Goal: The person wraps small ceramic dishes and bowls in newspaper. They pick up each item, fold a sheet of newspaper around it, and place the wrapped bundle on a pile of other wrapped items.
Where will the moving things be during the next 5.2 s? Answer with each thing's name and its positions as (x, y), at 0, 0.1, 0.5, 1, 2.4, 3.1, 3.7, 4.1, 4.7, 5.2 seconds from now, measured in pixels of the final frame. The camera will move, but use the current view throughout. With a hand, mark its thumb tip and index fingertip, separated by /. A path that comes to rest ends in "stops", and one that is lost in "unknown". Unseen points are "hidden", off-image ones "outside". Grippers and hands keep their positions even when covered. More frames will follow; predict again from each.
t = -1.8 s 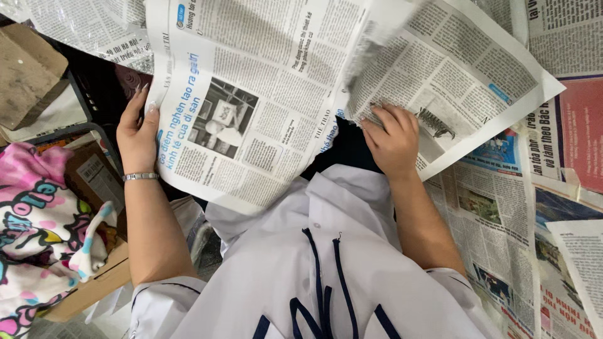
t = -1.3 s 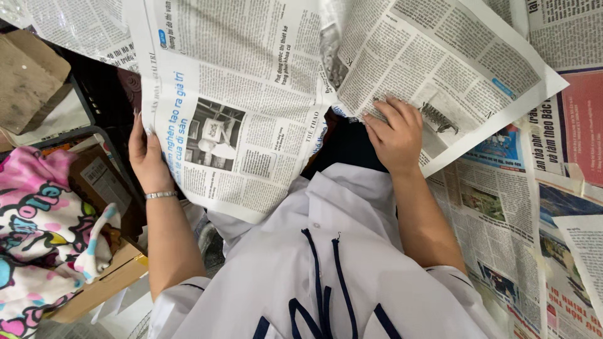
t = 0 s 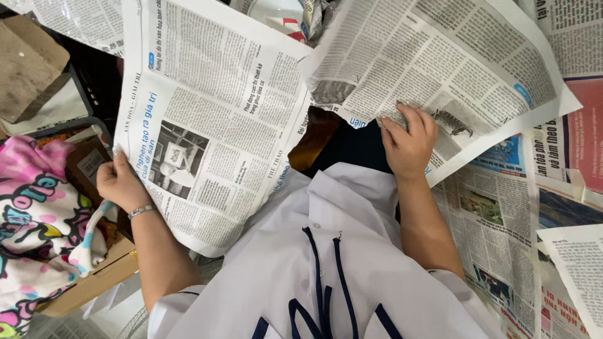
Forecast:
torn newspaper sheet with blue headline and dark photo: (212, 122) (208, 123) (188, 143) (171, 139) (79, 97) (247, 79) (350, 87) (359, 82) (355, 82) (371, 82)
torn newspaper sheet with zebra photo: (438, 80) (441, 78) (444, 74) (438, 63) outside outside stops
left hand: (117, 151)/(126, 168) (111, 153)/(121, 171) (96, 176)/(108, 193) (75, 196)/(97, 205) (132, 201)/(133, 204) (318, 194)/(304, 191) (282, 184)/(286, 177) (196, 119)/(194, 114) outside outside
right hand: (382, 123)/(384, 120) (383, 123)/(384, 119) (384, 122)/(386, 118) (386, 119)/(389, 116) (315, 12)/outside (367, 118)/(396, 70) (449, 104)/(505, 61) (453, 103)/(516, 73) (438, 100)/(474, 87) (448, 89)/(478, 77)

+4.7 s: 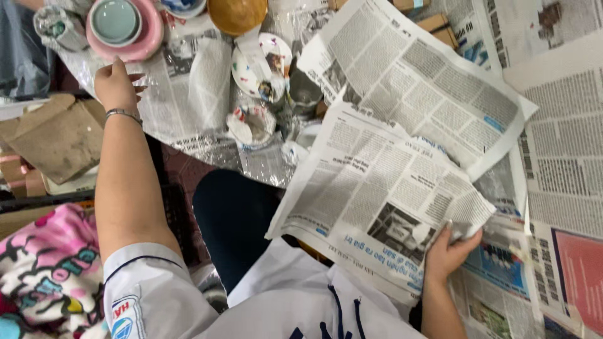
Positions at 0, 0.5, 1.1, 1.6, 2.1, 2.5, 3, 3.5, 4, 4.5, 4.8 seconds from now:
torn newspaper sheet with blue headline and dark photo: (377, 193) (391, 197) (392, 193) (394, 193) (391, 198) (393, 197) (388, 191) (395, 194) (406, 203) (420, 210) (419, 207)
pink ceramic plate: (125, 28) (125, 28) (125, 28) (125, 28) (125, 24) (109, 14) (224, 82) (403, 228) (414, 234) stops
stack of small pale green and white dishes: (115, 21) (111, 27) (163, 76) (179, 78) stops
left hand: (116, 55)/(121, 63) (107, 40)/(109, 43) (156, 87)/(162, 98) (105, 51)/(142, 79) (118, 43)/(130, 52) (102, 41)/(119, 49) (204, 116)/(206, 117) (370, 227)/(362, 232) (380, 232)/(373, 234) (379, 236)/(371, 235) (378, 232)/(371, 226)
right hand: (448, 226)/(479, 223) (458, 219)/(483, 215) (457, 216)/(481, 213) (458, 216)/(481, 213) (458, 220)/(479, 217) (458, 222)/(476, 217) (453, 222)/(475, 218) (468, 243)/(495, 240) (432, 295)/(431, 281) (392, 298)/(403, 268) (432, 288)/(439, 274)

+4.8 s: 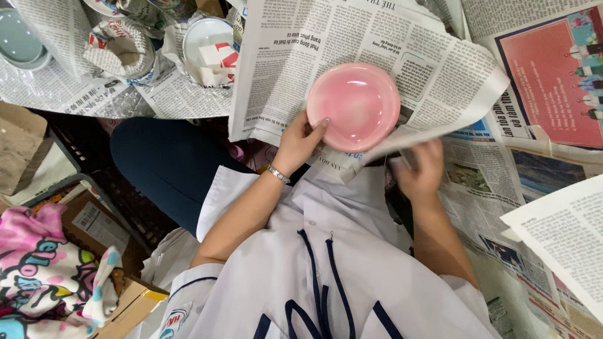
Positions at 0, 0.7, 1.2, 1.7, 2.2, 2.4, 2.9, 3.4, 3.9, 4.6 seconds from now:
torn newspaper sheet with blue headline and dark photo: (363, 75) (405, 116) (420, 129) (427, 128) (435, 137) (423, 130) (363, 114) (365, 109) (362, 107) (345, 89)
pink ceramic plate: (353, 107) (347, 113) (356, 127) (354, 130) (366, 130) (365, 132) hidden hidden hidden (330, 149)
left hand: (328, 122)/(323, 120) (325, 127)/(315, 120) (333, 138)/(322, 130) (333, 141)/(319, 129) (343, 142)/(328, 125) (343, 142)/(328, 126) (315, 134)/(324, 126) (319, 131)/(327, 133) (339, 137)/(341, 120) (326, 155)/(322, 127)
right hand: (400, 155)/(406, 138) (485, 170)/(484, 160) (508, 174)/(523, 168) (504, 178)/(521, 178) (508, 195)/(522, 173) (441, 162)/(464, 131) (334, 117)/(340, 83) (373, 115)/(413, 74) (390, 132)/(423, 101) (317, 162)/(384, 107)

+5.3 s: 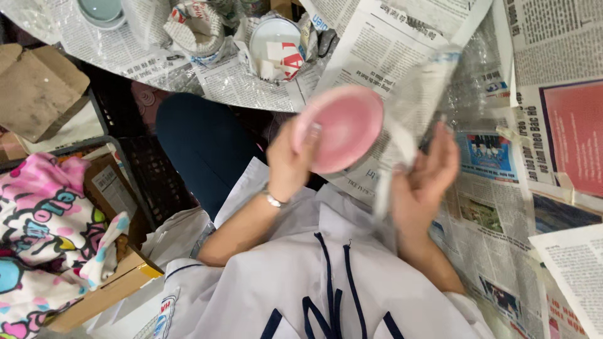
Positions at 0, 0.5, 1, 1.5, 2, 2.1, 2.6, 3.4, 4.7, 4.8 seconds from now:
torn newspaper sheet with blue headline and dark photo: (396, 99) (433, 147) (425, 154) (430, 153) (393, 139) (395, 135) (389, 138) (389, 138) (415, 147) (419, 151)
pink ceramic plate: (339, 128) (300, 122) (373, 137) (392, 155) hidden hidden hidden hidden (399, 145) (397, 148)
left hand: (313, 135)/(306, 118) (273, 126)/(274, 115) (353, 127)/(355, 119) (372, 142)/(365, 135) (371, 141)/(369, 129) (365, 136)/(367, 126) (366, 145)/(367, 132) (362, 133)/(364, 118) (360, 155)/(361, 114) (370, 156)/(373, 115)
right hand: (400, 170)/(455, 137) (497, 198)/(543, 177) (499, 209)/(498, 203) (498, 225)/(494, 209) (385, 171)/(396, 144) (380, 166)/(391, 138) (392, 164)/(399, 141) (453, 123)/(445, 120) (469, 159)/(463, 146) (478, 166)/(465, 148)

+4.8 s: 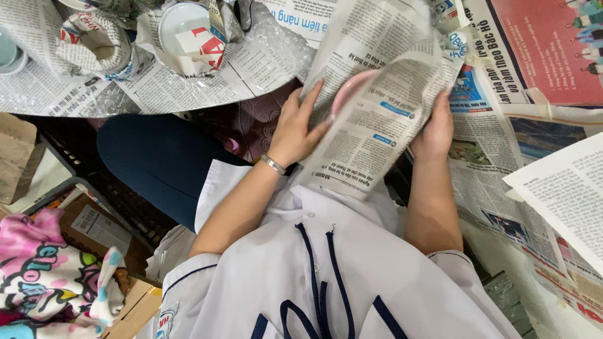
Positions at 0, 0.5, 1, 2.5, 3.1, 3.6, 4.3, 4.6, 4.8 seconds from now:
torn newspaper sheet with blue headline and dark photo: (377, 99) (376, 97) (377, 92) (350, 90) (344, 81) (347, 87) (352, 91) stops
left hand: (327, 121)/(315, 78) (339, 110)/(336, 82) (327, 101)/(316, 103) (332, 91)/(311, 57) (423, 43)/(418, 37) (443, 3)/(424, 8) (428, 42)/(413, 34) (387, 91)/(382, 68) (355, 164)/(356, 128)
right hand: (444, 94)/(427, 78) (426, 111)/(416, 96) (434, 105)/(437, 88) (370, 97)/(379, 81) (371, 94)/(377, 84) (369, 93)/(377, 74) (367, 96)/(374, 82) (373, 95)/(377, 79) (377, 90)/(380, 79)

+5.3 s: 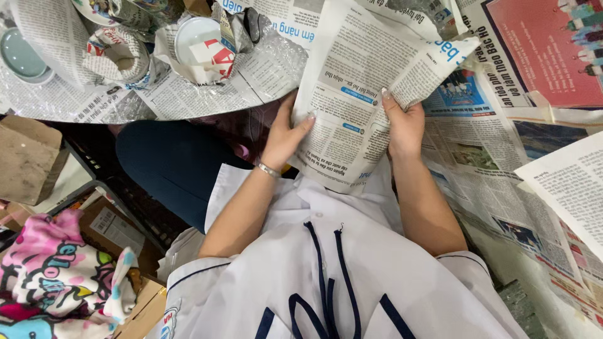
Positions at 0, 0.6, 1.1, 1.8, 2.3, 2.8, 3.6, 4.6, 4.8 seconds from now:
torn newspaper sheet with blue headline and dark photo: (363, 94) (363, 95) (364, 94) (368, 93) (362, 92) (369, 93) (378, 95) (361, 117) (360, 119)
left hand: (315, 121)/(299, 97) (312, 119)/(301, 98) (339, 120)/(323, 94) (333, 107)/(327, 95) (338, 122)/(333, 105) (339, 123)/(334, 105) (344, 125)/(335, 110) (338, 144)/(324, 100) (339, 140)/(333, 109)
right hand: (386, 95)/(391, 84) (388, 98)/(391, 86) (394, 99)/(394, 88) (416, 107)/(440, 91) (340, 111)/(337, 92) (344, 123)/(335, 88) (360, 138)/(369, 120) (362, 142)/(364, 129) (359, 146)/(362, 131)

